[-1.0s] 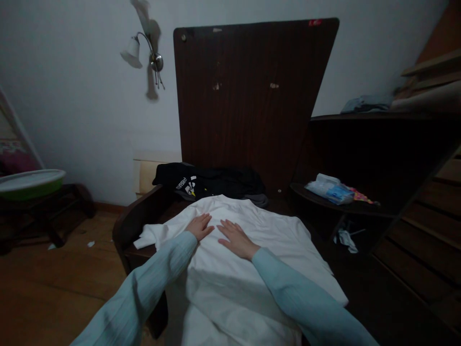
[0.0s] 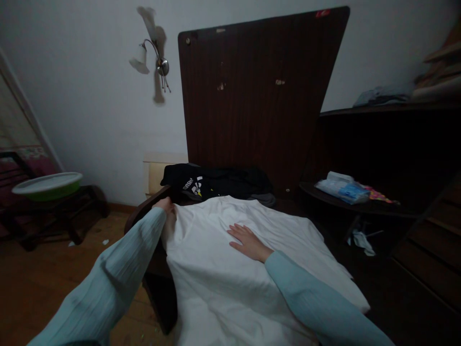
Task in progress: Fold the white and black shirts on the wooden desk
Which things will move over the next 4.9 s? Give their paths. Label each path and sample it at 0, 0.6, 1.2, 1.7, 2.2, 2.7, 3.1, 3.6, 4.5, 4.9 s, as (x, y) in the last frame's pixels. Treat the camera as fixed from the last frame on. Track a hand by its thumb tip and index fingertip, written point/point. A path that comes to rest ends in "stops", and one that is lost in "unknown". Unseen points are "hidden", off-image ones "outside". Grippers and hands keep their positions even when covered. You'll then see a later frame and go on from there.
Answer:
left hand: (175, 206)/(173, 207) (200, 237)/(196, 234) (212, 250)/(209, 243) (207, 260)/(205, 260) (201, 252)/(204, 251) (201, 219)/(198, 218) (192, 214)/(194, 215) (204, 205)/(200, 211) (201, 202)/(200, 207) (198, 206)/(196, 203)
right hand: (230, 243)/(227, 232) (230, 243)/(227, 232) (230, 247)/(223, 237) (229, 249)/(226, 248) (245, 224)/(241, 226) (235, 242)/(230, 234) (231, 243)/(227, 234) (232, 240)/(226, 235) (232, 241)/(228, 231) (231, 241)/(228, 230)

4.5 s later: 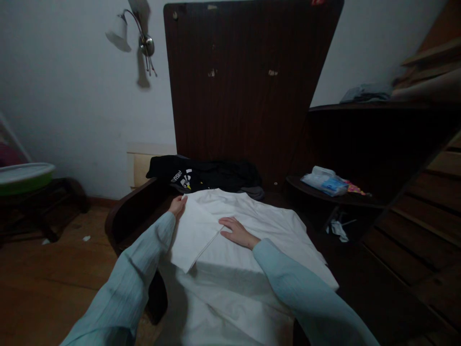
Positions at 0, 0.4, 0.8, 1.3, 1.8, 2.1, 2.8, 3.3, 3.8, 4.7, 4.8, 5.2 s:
left hand: (190, 195)/(189, 200) (187, 199)/(185, 196) (218, 217)/(220, 211) (222, 224)/(221, 215) unknown
right hand: (221, 234)/(217, 224) (220, 234)/(217, 223) (226, 228)/(221, 223) (307, 231)/(308, 237) unknown

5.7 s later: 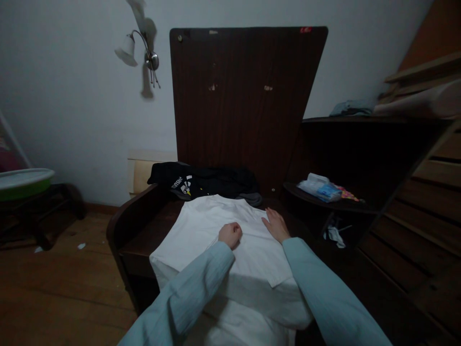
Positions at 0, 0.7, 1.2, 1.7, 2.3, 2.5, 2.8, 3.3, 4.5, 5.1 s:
left hand: (238, 230)/(241, 232) (241, 232)/(243, 229) (276, 298)/(281, 281) (272, 273)/(270, 277) (201, 221)/(198, 211) (191, 216)/(184, 206) (187, 218)/(182, 214) (181, 229)/(179, 228) (189, 220)/(187, 215) (208, 243)/(209, 233)

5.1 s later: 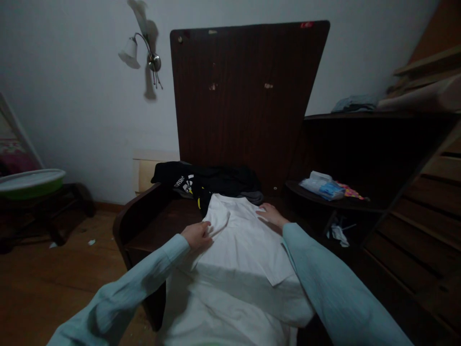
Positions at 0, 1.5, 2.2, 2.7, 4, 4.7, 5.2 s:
left hand: (209, 241)/(210, 231) (234, 276)/(228, 270) (223, 239)/(220, 225) (222, 240)/(220, 227) (244, 246)/(246, 237) (248, 217)/(251, 218) (248, 207)/(249, 202)

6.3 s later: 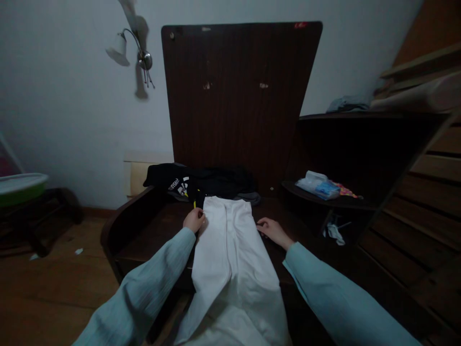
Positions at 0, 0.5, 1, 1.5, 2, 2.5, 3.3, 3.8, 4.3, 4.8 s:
white shirt: (236, 271) (236, 268) (239, 242) (236, 250) stops
left hand: (203, 216)/(203, 214) (208, 211)/(209, 212) (223, 189)/(222, 175) (219, 237)/(217, 233) (197, 275)/(198, 276) (232, 290)/(233, 280) (212, 248)/(212, 234) (210, 249)/(212, 237) stops
right hand: (257, 227)/(257, 227) (245, 217)/(246, 218) (238, 181)/(241, 172) (240, 235)/(238, 223) (226, 236)/(227, 240) (225, 239)/(232, 235) (227, 242)/(224, 232) (241, 223)/(240, 222) (226, 208)/(227, 207) (226, 205)/(225, 207)

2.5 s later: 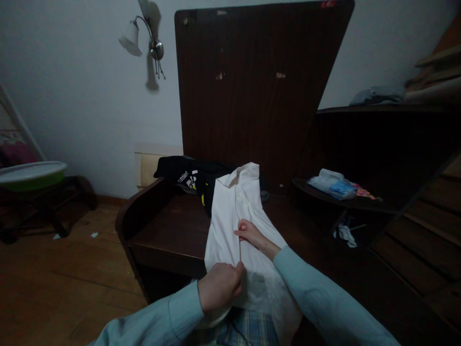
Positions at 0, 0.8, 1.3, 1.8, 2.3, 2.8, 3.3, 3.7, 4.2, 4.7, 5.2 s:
white shirt: (243, 248) (243, 248) (242, 248) (239, 244) (240, 246) (242, 244) (242, 244) (238, 244) (243, 244) (243, 240) (242, 224)
left hand: (239, 283)/(240, 273) (219, 241)/(220, 228) (218, 242)/(219, 230) (218, 243)/(222, 232) (218, 243)/(222, 232) (235, 242)/(237, 244) (262, 268)/(265, 268) (255, 266)/(256, 270) (230, 251)/(232, 237) (242, 253)/(233, 227) (237, 217)/(232, 206)
right hand: (233, 233)/(239, 230) (234, 237)/(231, 227) (249, 218)/(248, 218) (234, 203)/(235, 202) (234, 200)/(233, 202) (244, 205)/(248, 208) (248, 207)/(249, 207) (243, 206)/(244, 209) (262, 231)/(261, 235) (250, 244)/(249, 231) (241, 215)/(244, 208)

